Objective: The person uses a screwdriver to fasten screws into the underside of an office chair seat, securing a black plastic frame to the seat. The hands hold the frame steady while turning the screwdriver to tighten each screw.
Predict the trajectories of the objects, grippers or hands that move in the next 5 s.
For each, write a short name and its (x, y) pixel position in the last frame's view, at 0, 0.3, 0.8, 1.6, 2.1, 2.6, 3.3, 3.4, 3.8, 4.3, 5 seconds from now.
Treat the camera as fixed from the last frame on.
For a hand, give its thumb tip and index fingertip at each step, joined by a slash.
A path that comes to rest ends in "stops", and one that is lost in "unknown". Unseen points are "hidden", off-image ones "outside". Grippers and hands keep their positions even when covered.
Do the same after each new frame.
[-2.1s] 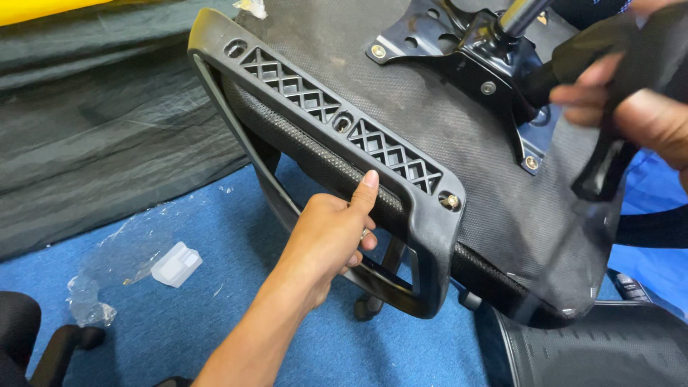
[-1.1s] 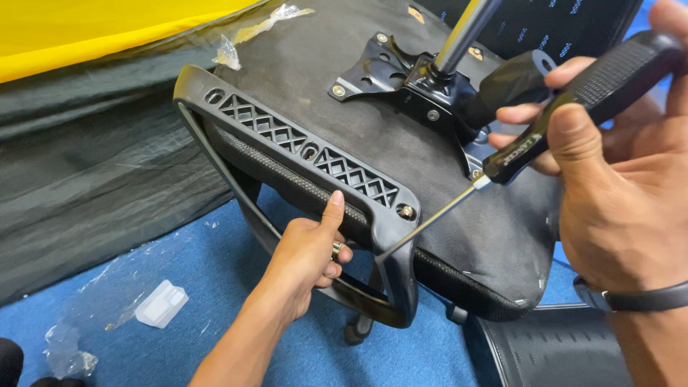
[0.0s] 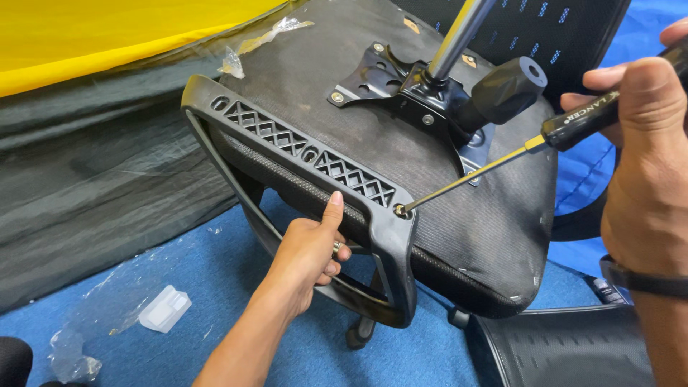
black-handled screwdriver: (575, 125) (579, 125) (591, 133) (591, 135) (592, 141) (574, 160) (549, 139) (546, 134) (559, 133) (531, 132) (527, 113)
mesh-back swivel office chair: (543, 38) (543, 38) (543, 38) (543, 38) (543, 38) (543, 38) (543, 38) (543, 38) (543, 38) (543, 38) (523, 19)
right hand: (650, 89)/(650, 57) (657, 90)/(650, 68) (663, 106)/(620, 119) (662, 114)/(622, 120) (661, 129)/(634, 127) (675, 174)/(619, 146) (614, 117)/(597, 101) (603, 102)/(580, 104) (655, 71)/(620, 83) (636, 90)/(603, 86) (616, 46)/(597, 26)

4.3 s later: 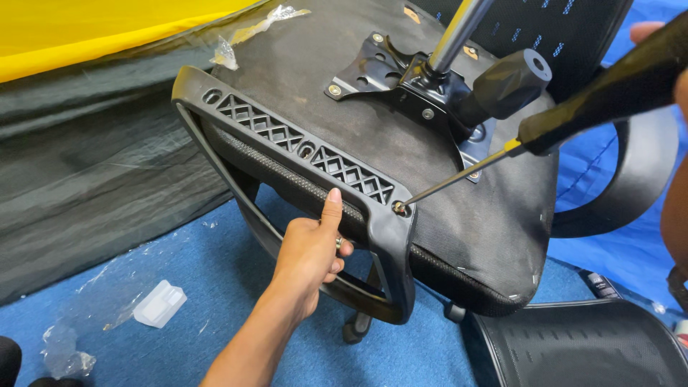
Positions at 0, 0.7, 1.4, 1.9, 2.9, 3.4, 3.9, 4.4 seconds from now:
black-handled screwdriver: (546, 129) (544, 108) (566, 110) (616, 106) (589, 95) (597, 111) (580, 105) (550, 100)
brass screw: (400, 207) (399, 209) (408, 214) (429, 207) (420, 210) (421, 210) (413, 208) (396, 204)
black plastic armrest frame: (295, 170) (295, 172) (304, 180) (314, 182) (315, 190) (312, 188) (308, 184) (296, 174)
black chair seat with metal mount: (394, 137) (394, 136) (388, 136) (374, 123) stops
mesh-back swivel office chair: (545, 32) (542, 5) outside outside outside outside outside outside
spare metal screws: (339, 243) (341, 245) (353, 251) (362, 256) (361, 260) (362, 258) (356, 252) (350, 240)
left hand: (334, 192)/(342, 246) (335, 193)/(347, 245) (348, 204)/(355, 261) (365, 204)/(365, 257) (365, 209)/(371, 258) (364, 209)/(369, 261) (357, 206)/(359, 261) (342, 193)/(351, 242)
right hand: (666, 85)/(626, 80) (648, 36)/(625, 15) (658, 37)/(643, 58) outside outside outside outside (661, 32)/outside

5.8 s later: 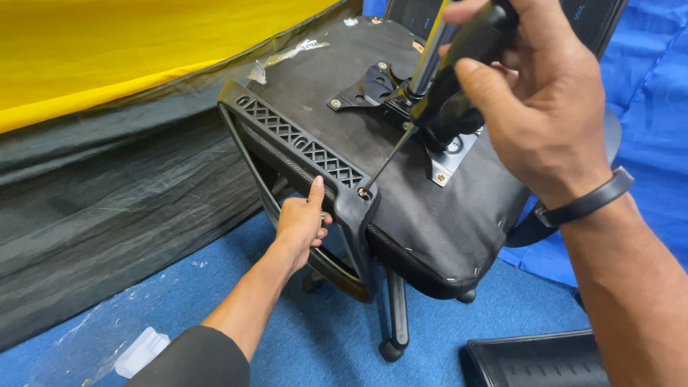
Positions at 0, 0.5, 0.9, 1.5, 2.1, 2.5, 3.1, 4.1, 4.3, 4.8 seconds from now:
black-handled screwdriver: (432, 105) (419, 104) (417, 104) (416, 107) stops
mesh-back swivel office chair: (589, 24) (546, 5) stops
right hand: (458, 73)/(473, 4) (437, 67)/outside (440, 69)/(472, 3) (451, 62)/(456, 10) (445, 69)/(462, 8) (447, 71)/outside (447, 59)/(457, 2) (437, 64)/outside (438, 72)/outside (451, 61)/outside

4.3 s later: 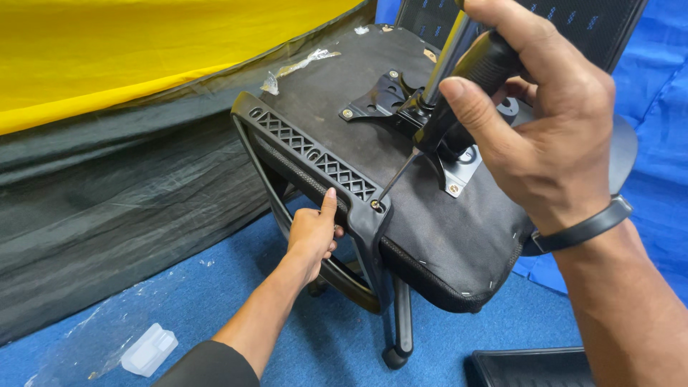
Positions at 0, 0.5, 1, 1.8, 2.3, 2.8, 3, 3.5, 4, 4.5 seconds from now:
right hand: (462, 91)/(482, 19) (475, 80)/(485, 13) (454, 81)/(478, 20) (468, 83)/(477, 25) (447, 91)/(471, 31) (463, 83)/(467, 20) (440, 74)/(462, 15) (470, 87)/(479, 17) (445, 91)/(466, 25) (453, 96)/(478, 19)

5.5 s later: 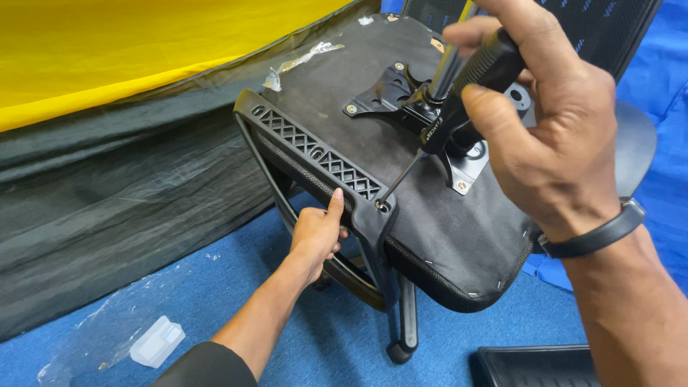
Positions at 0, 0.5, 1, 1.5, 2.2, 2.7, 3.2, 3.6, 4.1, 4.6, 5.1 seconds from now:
right hand: (460, 87)/outside (454, 99)/(481, 22) (467, 92)/outside (452, 90)/outside (448, 88)/outside (445, 89)/(471, 3) (460, 87)/outside (444, 96)/(472, 11) (438, 91)/(461, 7) (453, 90)/outside (441, 90)/(460, 13)

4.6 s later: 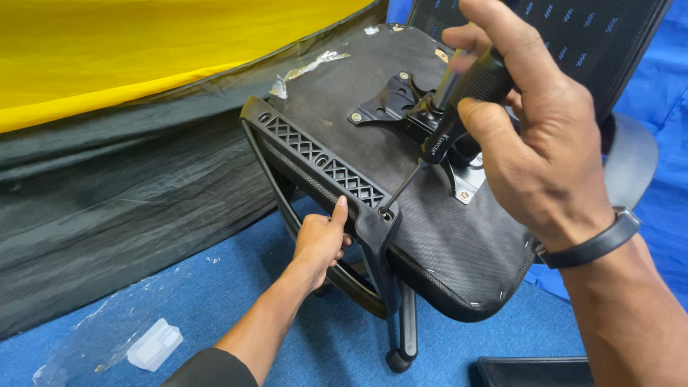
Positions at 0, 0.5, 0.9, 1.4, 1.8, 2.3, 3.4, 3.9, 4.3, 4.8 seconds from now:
black-handled screwdriver: (439, 144) (435, 144) (433, 144) (432, 145) (430, 144) (432, 137) (426, 143) (430, 151) (438, 151) (420, 145)
right hand: (458, 103)/(473, 5) (446, 102)/(466, 29) (448, 99)/(463, 23) (425, 112)/(455, 28) (433, 112)/(463, 34) (427, 93)/(463, 19) (423, 124)/(452, 35) (431, 129)/(464, 49) (444, 126)/(482, 48) (416, 130)/(455, 39)

